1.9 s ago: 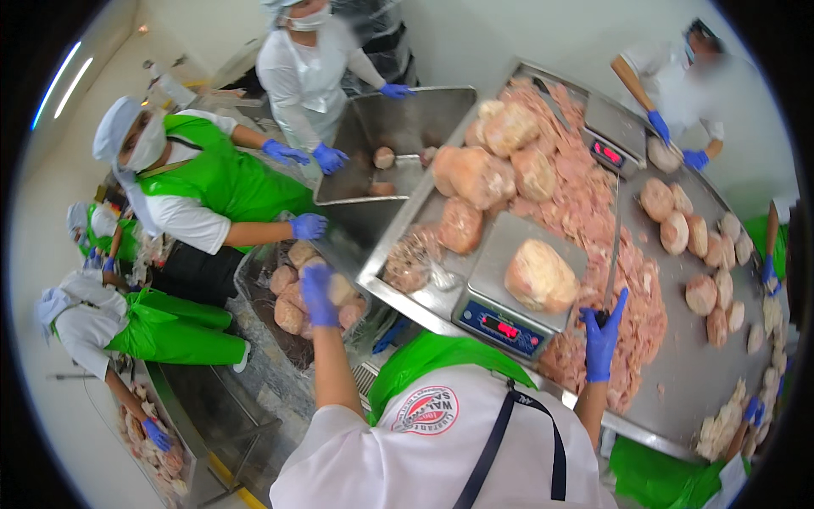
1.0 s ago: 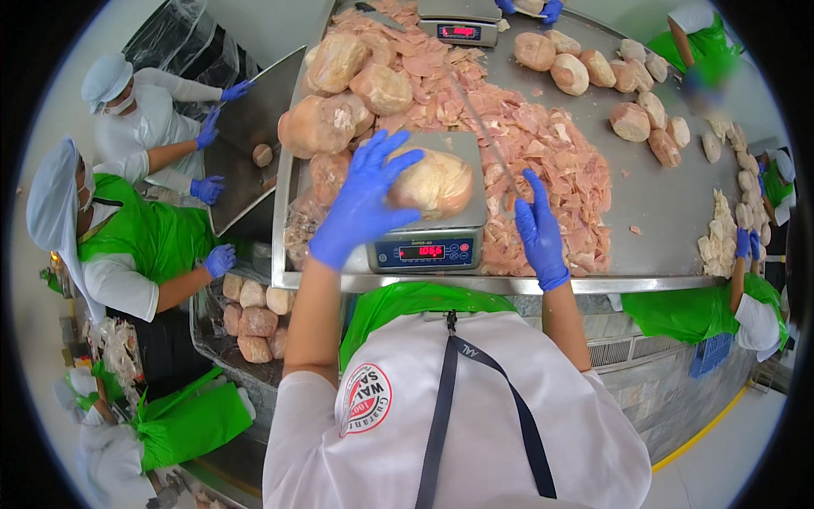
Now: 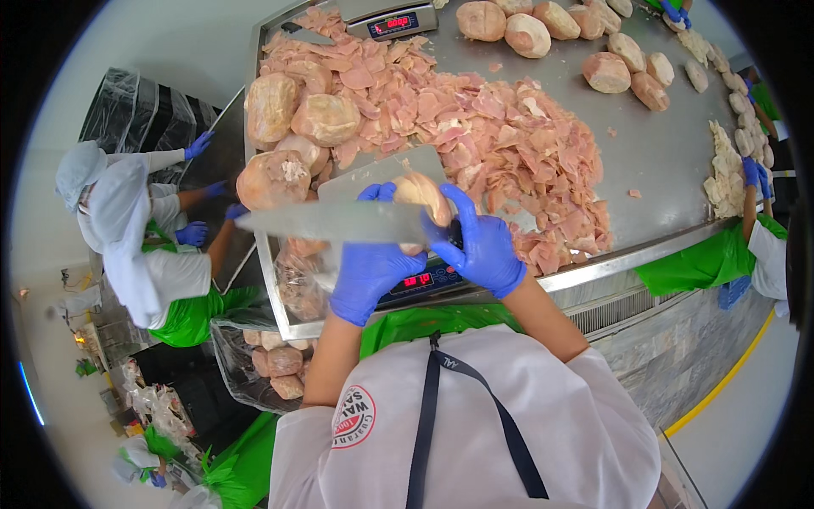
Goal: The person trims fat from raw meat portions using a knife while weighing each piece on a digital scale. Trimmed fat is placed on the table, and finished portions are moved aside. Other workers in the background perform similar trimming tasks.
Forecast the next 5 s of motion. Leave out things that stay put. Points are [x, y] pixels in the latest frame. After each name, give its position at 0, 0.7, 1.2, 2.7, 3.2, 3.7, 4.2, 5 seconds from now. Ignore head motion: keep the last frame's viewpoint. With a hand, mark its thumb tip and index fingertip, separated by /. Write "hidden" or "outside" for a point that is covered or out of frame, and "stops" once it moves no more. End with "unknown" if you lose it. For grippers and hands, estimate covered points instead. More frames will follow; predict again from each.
large kitchen knife with black handle: [362, 223] [390, 187] [416, 161] [410, 156] [392, 151] [423, 153] [463, 165] [455, 209]
round raw meat portion with pale fat cap: [415, 210] [410, 216] [415, 205] [421, 199] [419, 198] [416, 198] [397, 198] [392, 195]
left hand: [420, 248]/[400, 189] [402, 254]/[397, 191] [430, 245]/[391, 181] [437, 231]/[403, 170] [435, 227]/[407, 166] [427, 229]/[406, 161] [415, 225]/[389, 173] [398, 226]/[389, 169]
right hand: [428, 248]/[448, 187] [457, 223]/[459, 191] [464, 208]/[475, 178] [458, 213]/[468, 179] [444, 199]/[452, 163] [449, 183]/[447, 175] [495, 233]/[489, 178] [486, 244]/[470, 198]

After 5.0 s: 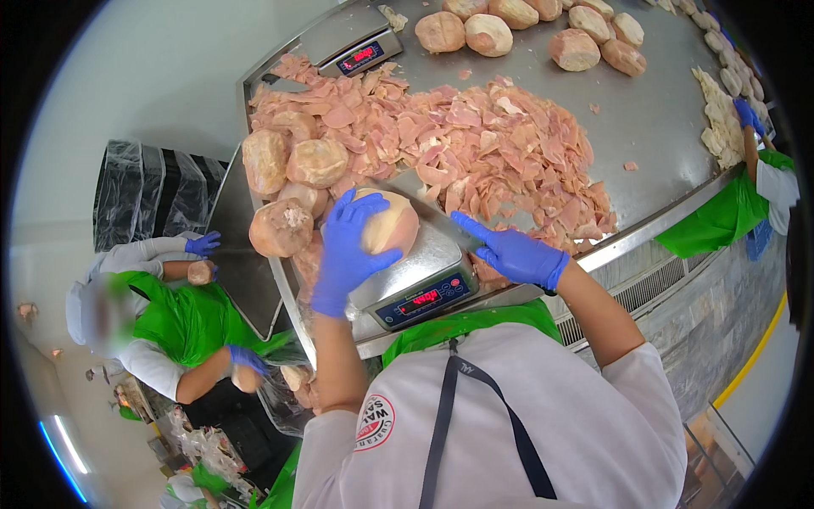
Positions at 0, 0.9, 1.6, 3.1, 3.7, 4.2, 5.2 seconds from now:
large kitchen knife with black handle: [445, 225] [422, 216] [473, 209] [479, 203] [436, 208] [393, 195] [414, 231]
round raw meat portion with pale fat cap: [384, 224] [381, 225] [377, 244] [377, 244] [379, 230] [376, 229] [397, 231]
left hand: [395, 251]/[375, 202] [399, 229]/[353, 190] [325, 491]/[351, 482] [383, 227]/[398, 159] [398, 240]/[353, 182] [394, 225]/[354, 188] [427, 254]/[383, 211]
right hand: [481, 253]/[458, 212] [466, 262]/[442, 216] [497, 256]/[497, 214] [503, 254]/[500, 213] [481, 264]/[465, 216] [425, 245]/[410, 198] [467, 262]/[476, 209]

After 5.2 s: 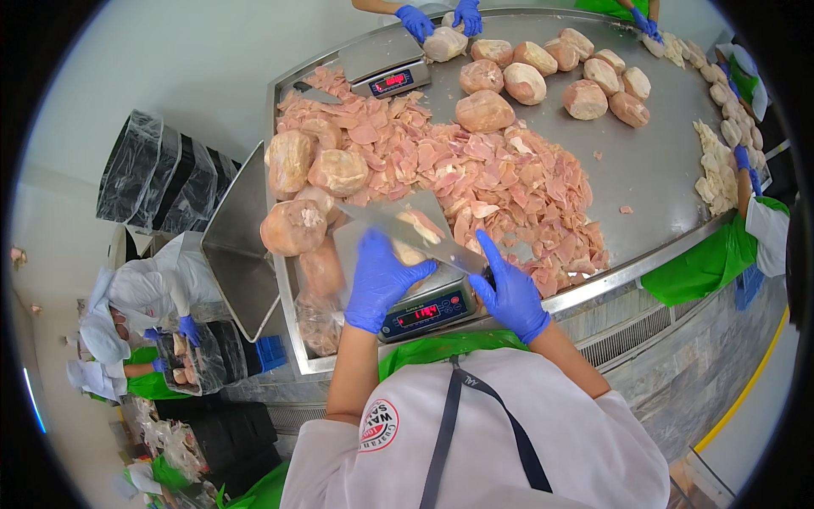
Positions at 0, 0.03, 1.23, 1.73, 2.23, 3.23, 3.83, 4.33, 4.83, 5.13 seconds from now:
large kitchen knife with black handle: [426, 242] [435, 249] [377, 229] [410, 230] [369, 210] [420, 251] [370, 284] [364, 252] [360, 217] [396, 208]
round raw meat portion with pale fat cap: [410, 239] [409, 237] [412, 236] [403, 234] [402, 230] [397, 250] [395, 248] [391, 238] [390, 234] [391, 226]
left hand: [435, 265]/[397, 221] [436, 265]/[401, 222] [431, 263]/[400, 220] [421, 248]/[380, 216] [419, 245]/[389, 210] [409, 266]/[368, 223] [397, 273]/[381, 226] [402, 271]/[381, 222] [400, 264]/[373, 216] [402, 255]/[362, 207]
right hand: [471, 276]/[485, 228] [471, 282]/[485, 234] [431, 245]/[434, 202] [453, 247]/[455, 206] [417, 231]/[421, 194] [465, 277]/[468, 231] [430, 293]/[435, 232] [423, 266]/[429, 221] [407, 236]/[421, 212] [441, 230]/[453, 216]

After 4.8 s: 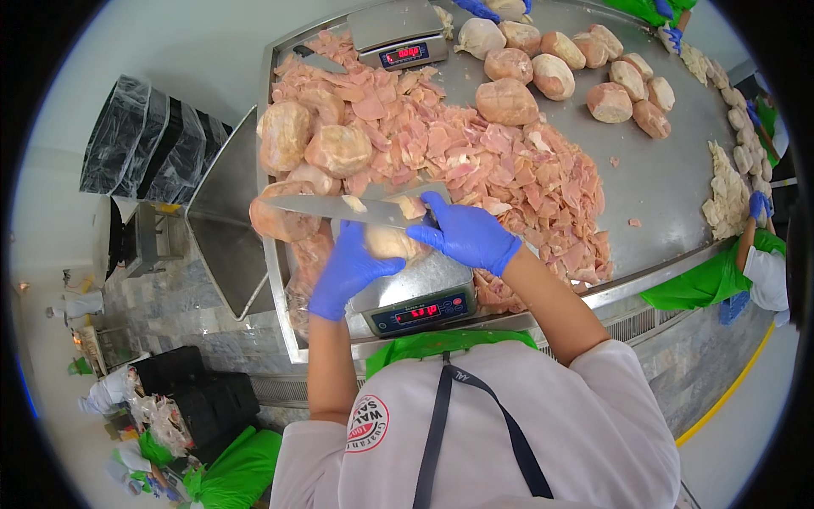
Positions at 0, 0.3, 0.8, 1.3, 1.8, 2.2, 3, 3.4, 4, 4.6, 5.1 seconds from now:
large kitchen knife with black handle: [362, 210] [402, 202] [380, 186] [469, 191] [435, 216] [424, 196] [414, 196] [461, 212] [414, 196] [540, 231] [526, 225]
left hand: [404, 265]/[377, 209] [407, 255]/[365, 198] [407, 259]/[377, 198] [405, 252]/[382, 194] [412, 250]/[386, 194] [414, 249]/[393, 196] [408, 220]/[373, 185] [383, 213]/[361, 183] [397, 213]/[375, 190] [340, 276]/[321, 264] [321, 303]/[306, 293]
right hand: [415, 236]/[429, 207] [452, 232]/[463, 214] [409, 200]/[432, 183] [496, 230]/[497, 196] [490, 275]/[463, 230] [456, 243]/[439, 197] [454, 251]/[431, 203] [488, 268]/[478, 218] [441, 250]/[427, 202] [547, 279]/[556, 244] [540, 275]/[546, 247]

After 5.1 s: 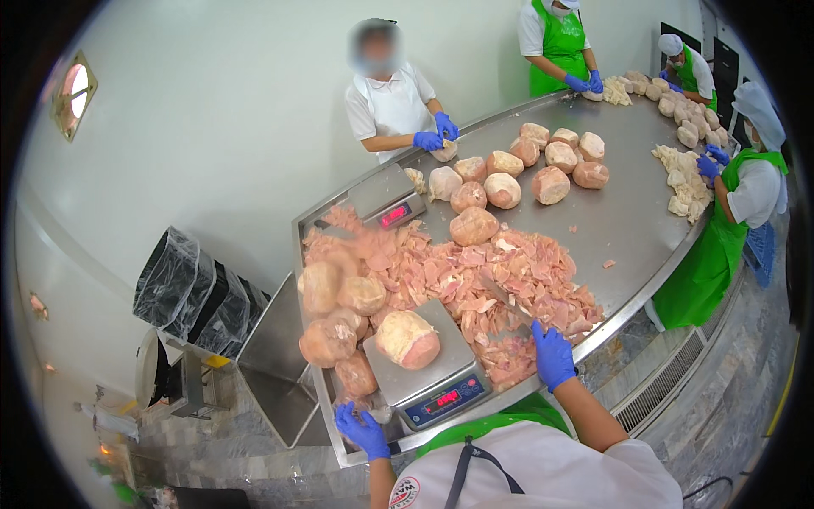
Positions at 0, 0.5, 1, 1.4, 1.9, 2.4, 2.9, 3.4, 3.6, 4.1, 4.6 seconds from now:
left hand: [365, 413]/[351, 405] [355, 419]/[345, 414] [343, 436]/[335, 430] [343, 439]/[336, 433] stops

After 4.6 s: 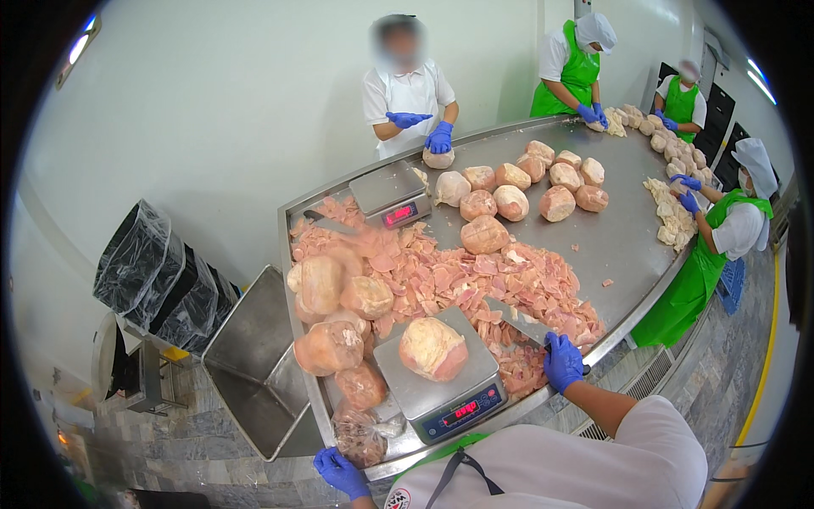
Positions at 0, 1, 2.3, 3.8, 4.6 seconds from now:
left hand: [336, 455]/[337, 455] [335, 453]/[336, 455] [327, 384]/[313, 369] [454, 342]/[426, 321] [434, 331]/[411, 308]

